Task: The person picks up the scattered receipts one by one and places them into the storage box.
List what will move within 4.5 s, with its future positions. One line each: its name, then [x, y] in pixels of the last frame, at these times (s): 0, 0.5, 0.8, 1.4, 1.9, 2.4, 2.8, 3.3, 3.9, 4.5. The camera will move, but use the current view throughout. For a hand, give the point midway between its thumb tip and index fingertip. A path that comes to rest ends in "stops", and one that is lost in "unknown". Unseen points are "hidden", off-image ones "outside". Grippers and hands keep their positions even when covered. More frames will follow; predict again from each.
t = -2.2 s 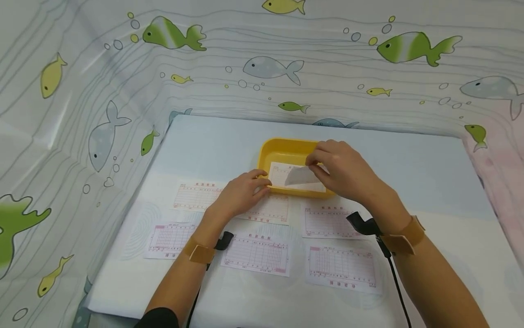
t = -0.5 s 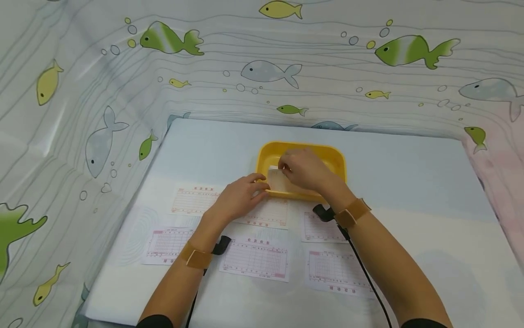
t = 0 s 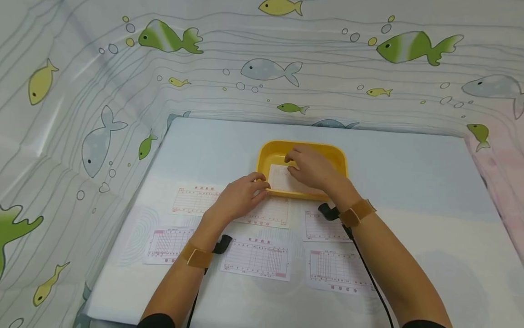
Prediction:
right hand: [282, 167] [292, 169] [296, 170] [304, 180] [318, 189] [340, 212] [345, 218] stops

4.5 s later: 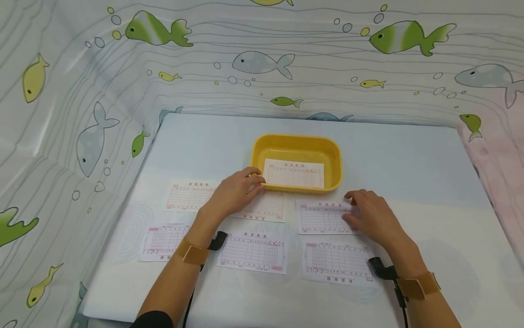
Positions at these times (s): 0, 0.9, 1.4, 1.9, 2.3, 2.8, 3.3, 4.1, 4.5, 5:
white receipt with purple print: [332, 217] [327, 216] [325, 213] [329, 196] [327, 184] [321, 174] [314, 169] [303, 172] [299, 174] [296, 174]
right hand: [342, 210] [341, 218] [340, 218] [346, 204] [343, 191] [338, 179] [330, 172] [315, 171] [312, 171] [308, 173]

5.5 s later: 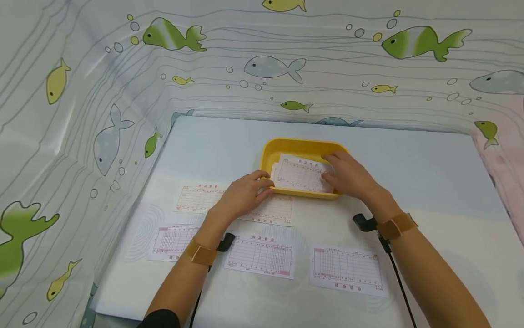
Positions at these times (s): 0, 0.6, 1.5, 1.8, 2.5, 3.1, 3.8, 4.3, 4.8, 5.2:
right hand: [318, 167] [319, 170] [322, 183] [324, 187] [331, 201] [334, 212] [333, 232] [333, 243] [332, 250] [335, 255]

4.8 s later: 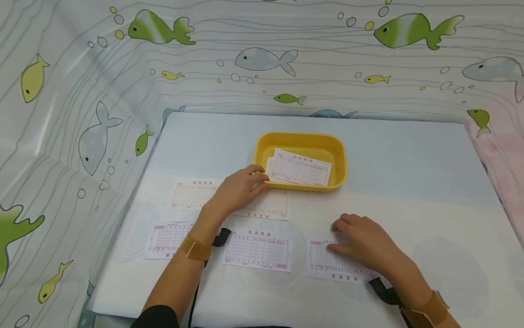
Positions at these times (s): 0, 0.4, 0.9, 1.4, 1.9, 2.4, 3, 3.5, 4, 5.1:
white receipt with purple grid: [342, 261] [342, 261] [342, 261] [342, 262] [339, 261] [336, 249] [340, 231] [343, 216] [341, 200] [332, 182]
right hand: [327, 243] [330, 248] [328, 247] [329, 248] [325, 246] [325, 237] [330, 223] [336, 208] [333, 191] [323, 170]

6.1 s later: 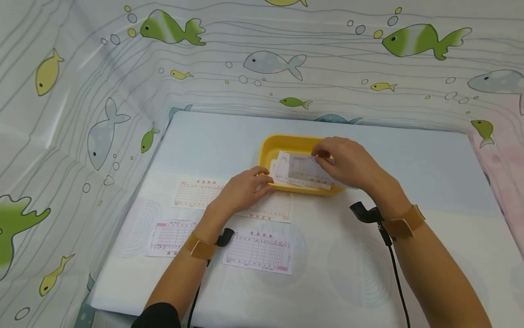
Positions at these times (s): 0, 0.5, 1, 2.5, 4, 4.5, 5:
white receipt with purple grid: [320, 171] [312, 165] [306, 167] [306, 174] stops
right hand: [310, 160] [300, 153] [292, 154] [309, 169] [324, 195] [328, 194] [329, 195]

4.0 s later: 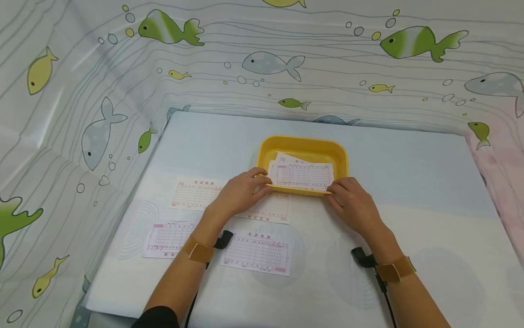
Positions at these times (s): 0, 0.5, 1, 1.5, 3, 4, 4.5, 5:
white receipt with red print: [262, 208] [262, 208] [262, 208] [262, 208] [262, 208] [256, 210] [265, 218] [278, 213]
left hand: [266, 189] [266, 189] [266, 188] [262, 186] [245, 196] [241, 202] [246, 207] [256, 207]

